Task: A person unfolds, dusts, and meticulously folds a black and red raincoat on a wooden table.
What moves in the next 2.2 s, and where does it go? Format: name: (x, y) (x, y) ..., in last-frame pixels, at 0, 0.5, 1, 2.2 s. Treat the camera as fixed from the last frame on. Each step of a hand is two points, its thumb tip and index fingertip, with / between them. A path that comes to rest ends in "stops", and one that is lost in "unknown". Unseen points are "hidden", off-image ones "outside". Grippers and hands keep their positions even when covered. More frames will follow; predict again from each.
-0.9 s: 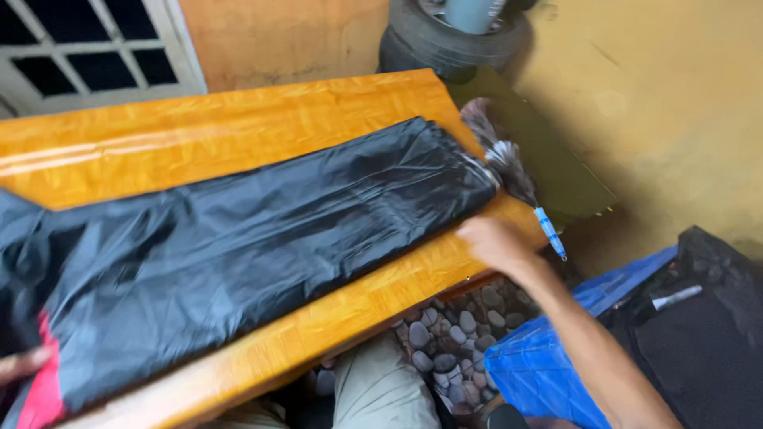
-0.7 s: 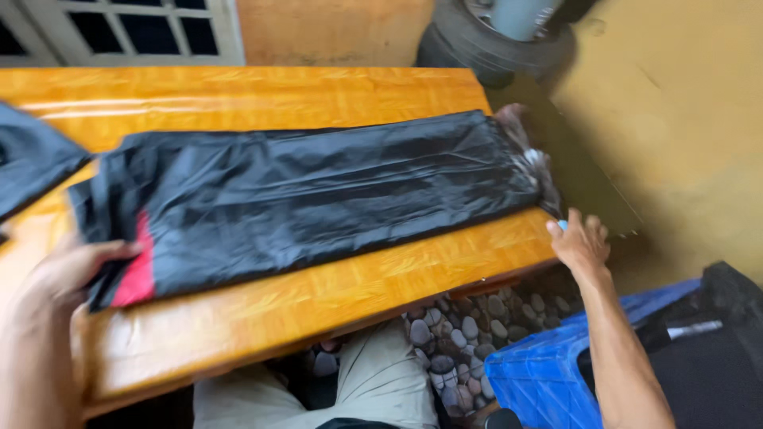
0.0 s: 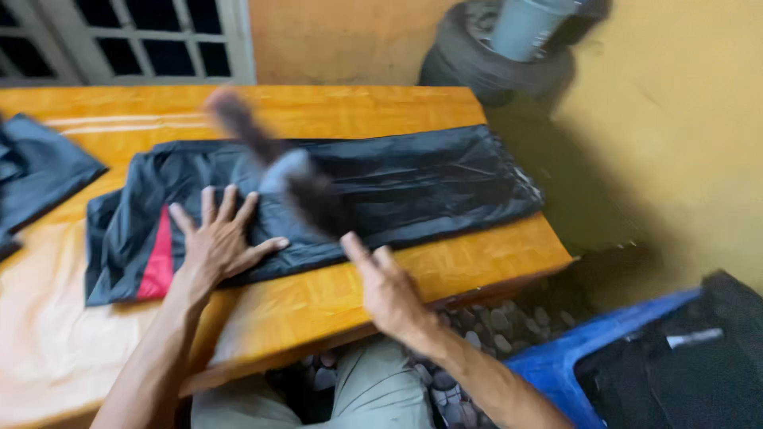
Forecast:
feather duster with blue handle: (300, 188) (517, 188) (261, 251) (454, 165)
left hand: (285, 249)/(258, 198) (286, 253)/(256, 200) (70, 242)/(89, 207) (277, 241)/(248, 199)
right hand: (375, 275)/(359, 243) (541, 255)/(532, 227) (355, 306)/(332, 285) (497, 255)/(486, 226)

